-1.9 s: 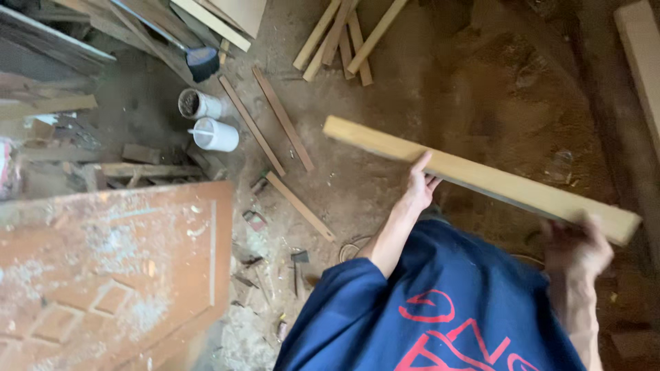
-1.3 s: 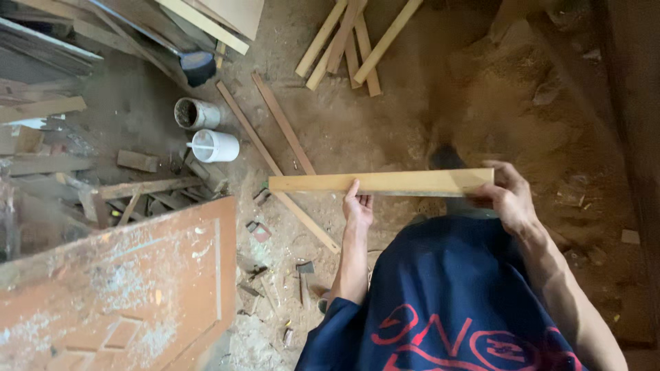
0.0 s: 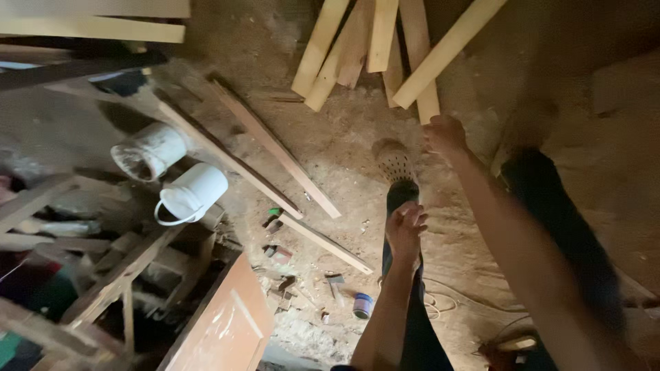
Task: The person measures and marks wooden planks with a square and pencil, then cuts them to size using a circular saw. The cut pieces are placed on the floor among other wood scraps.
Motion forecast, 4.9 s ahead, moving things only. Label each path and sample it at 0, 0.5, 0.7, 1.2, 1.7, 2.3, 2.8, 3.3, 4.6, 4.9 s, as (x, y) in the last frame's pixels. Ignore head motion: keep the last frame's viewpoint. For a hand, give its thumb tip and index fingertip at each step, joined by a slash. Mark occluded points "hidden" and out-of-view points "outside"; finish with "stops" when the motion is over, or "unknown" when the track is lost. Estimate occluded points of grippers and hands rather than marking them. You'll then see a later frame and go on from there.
pale wooden plank: (456, 41) (482, 63) (483, 62) (594, 57) outside outside outside outside outside outside
left hand: (412, 207)/(415, 203) (394, 178)/(392, 175) (405, 178)/(407, 176) (441, 204)/(439, 200) outside/(654, 300) outside outside outside outside outside
right hand: (422, 125)/(432, 125) (444, 81)/(463, 83) (453, 95)/(459, 96) (505, 185)/(511, 182) (526, 349)/(550, 321) outside outside outside outside outside

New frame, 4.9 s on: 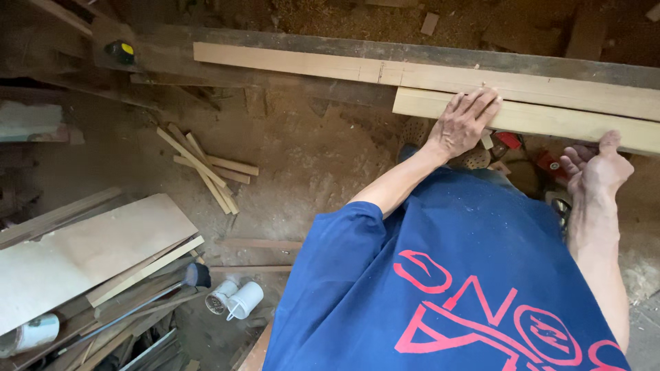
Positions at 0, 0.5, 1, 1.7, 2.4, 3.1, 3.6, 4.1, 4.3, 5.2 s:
pale wooden plank: (538, 121) (535, 121) (538, 119) (591, 138) (593, 141) outside stops
steel try square with red handle: (506, 140) (506, 140) (506, 140) (506, 140) (506, 140) (506, 140) (496, 136) (476, 132) (489, 147) (534, 298)
black pencil: hidden hidden hidden hidden hidden hidden hidden (487, 158) (501, 167) (501, 310)
left hand: (484, 117)/(497, 99) (488, 136)/(500, 103) (487, 122)/(499, 101) (494, 147)/(514, 99) (511, 150)/(551, 92) (525, 226)/(512, 216) (485, 158)/(480, 148) (470, 155)/(467, 152) (481, 165)/(481, 166) (474, 307)/(484, 287)
right hand: (618, 134)/(592, 138) (621, 139)/(596, 143) (615, 136)/(590, 144) (604, 162)/(567, 160) (537, 234)/(514, 226) (510, 224)/(503, 224) (497, 169)/(505, 159) (485, 167)/(487, 164) (498, 174)/(501, 175) (488, 311)/(495, 305)

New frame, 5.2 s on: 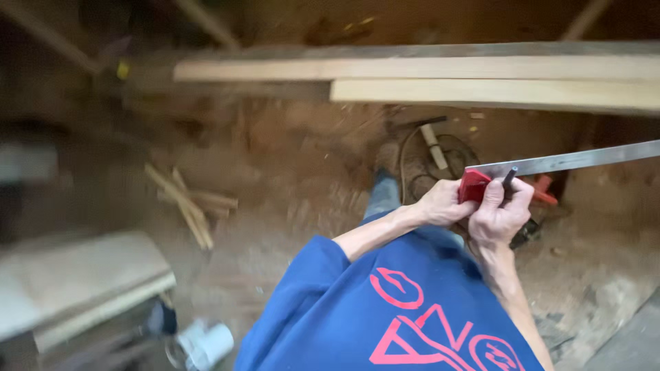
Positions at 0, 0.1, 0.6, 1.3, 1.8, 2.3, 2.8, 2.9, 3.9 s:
steel try square with red handle: (541, 165) (526, 157) (383, 133) (384, 177) (385, 175) (379, 164) stops
black pencil: (508, 179) (491, 180) (449, 113) (403, 116) (406, 109) hidden hidden hidden hidden
left hand: (478, 207)/(487, 187) (472, 197)/(477, 181) (442, 153)/(411, 134) (438, 146)/(391, 134) (433, 146)/(400, 134) (368, 188)/(355, 186) (368, 173)/(360, 166) (367, 173)/(359, 166) (371, 180)/(358, 178)
right hand: (495, 180)/(501, 180) (475, 181)/(483, 177) (420, 134)/(435, 129) (401, 130)/(405, 125) (412, 126)/(417, 122) (404, 128)/(404, 121) (407, 124)/(409, 117) (408, 124)/(409, 117) (402, 122)/(403, 116)

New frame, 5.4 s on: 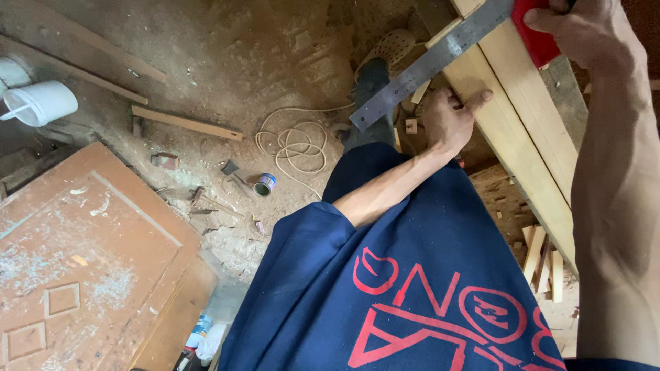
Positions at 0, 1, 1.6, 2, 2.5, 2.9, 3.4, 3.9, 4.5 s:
pale wooden plank: (510, 144) (509, 151) (508, 150) (509, 150) (510, 153) (510, 152) (507, 155) (502, 155) (499, 155)
steel try square with red handle: (449, 49) (447, 51) (447, 50) (448, 50) (446, 53) (449, 54) (445, 57) (441, 60) (439, 62)
left hand: (493, 96)/(467, 100) (492, 97)/(466, 100) (492, 99)/(470, 100) (492, 100)/(471, 97) (491, 103)/(470, 101) (492, 103)/(468, 94) (486, 107)/(465, 102) (482, 108)/(461, 108) (479, 110)/(457, 109)
right hand: (534, 19)/(553, 19) (535, 21)/(550, 21) (536, 18)/(557, 29) (537, 21)/(556, 28) (531, 23)/(545, 11) (535, 27)/(562, 34) (529, 37)/(557, 40) (522, 35)/(544, 39) (519, 39)/(541, 41)

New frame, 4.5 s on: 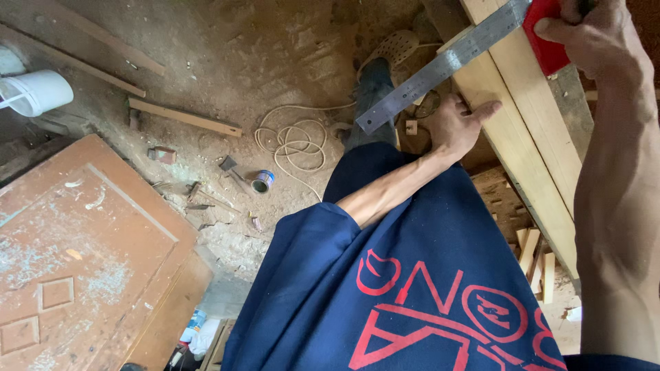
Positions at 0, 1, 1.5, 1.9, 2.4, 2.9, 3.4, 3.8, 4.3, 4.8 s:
pale wooden plank: (518, 155) (614, 134) outside stops
steel try square with red handle: (458, 55) outside (653, 232) (648, 220) (636, 220) (641, 214) (644, 222) (651, 332) (590, 211) (566, 208)
black pencil: hidden hidden (592, 270) (569, 260) (545, 240) (556, 242) (550, 247) (582, 317) (579, 225) (597, 195)
left hand: (499, 106)/(475, 104) (566, 70)/(515, 60) (614, 131)/(598, 113) (607, 155)/(603, 143) (571, 225)/(640, 229) (555, 213)/(608, 229) (561, 225)/(614, 237) (607, 288)/(645, 309) outside/(656, 166) (639, 179)/(639, 164)
right hand: (546, 31)/(571, 33) outside (599, 244)/(602, 247) (580, 237)/(585, 238) (558, 216)/(542, 230) (570, 219)/(554, 234) (569, 224)/(550, 238) (626, 302)/(605, 303) (596, 217)/(585, 217) (607, 189)/(599, 193)

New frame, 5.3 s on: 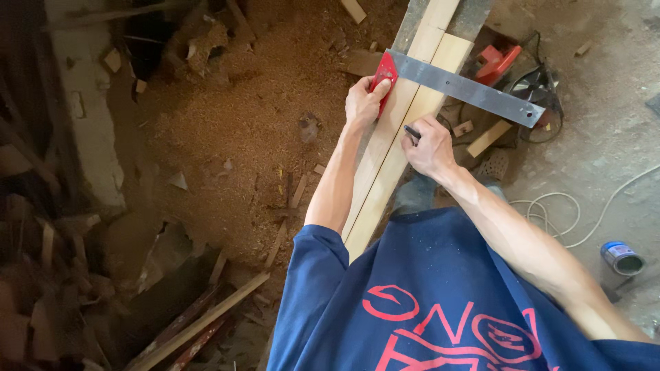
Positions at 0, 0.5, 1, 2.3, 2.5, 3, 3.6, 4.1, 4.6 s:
steel try square with red handle: (448, 83) (449, 83) (449, 80) (445, 74) (471, 70) (511, 114) (480, 125) (437, 137) (437, 137)
black pencil: (412, 133) (413, 133) (412, 133) (553, 72) (540, 101) (535, 134) (510, 118) hidden hidden
circular saw: (534, 95) (534, 95) (534, 95) (534, 95) (534, 95) (534, 95) (534, 95) (562, 94) (573, 120)
left hand: (388, 81)/(380, 80) (388, 78)/(380, 79) (388, 78)/(380, 80) (389, 77)/(383, 77) (420, 99)/(414, 95) (523, 187)/(512, 176) (561, 135)/(553, 136) (555, 143)/(547, 143) (522, 195)/(517, 193)
right hand: (406, 137)/(410, 133) (406, 137)/(410, 132) (404, 138)/(409, 133) (527, 75)/(524, 88) (527, 108)/(506, 113) (526, 148)/(533, 151) (510, 137)/(520, 125) (529, 145)/(525, 134) (556, 145)/(563, 137)

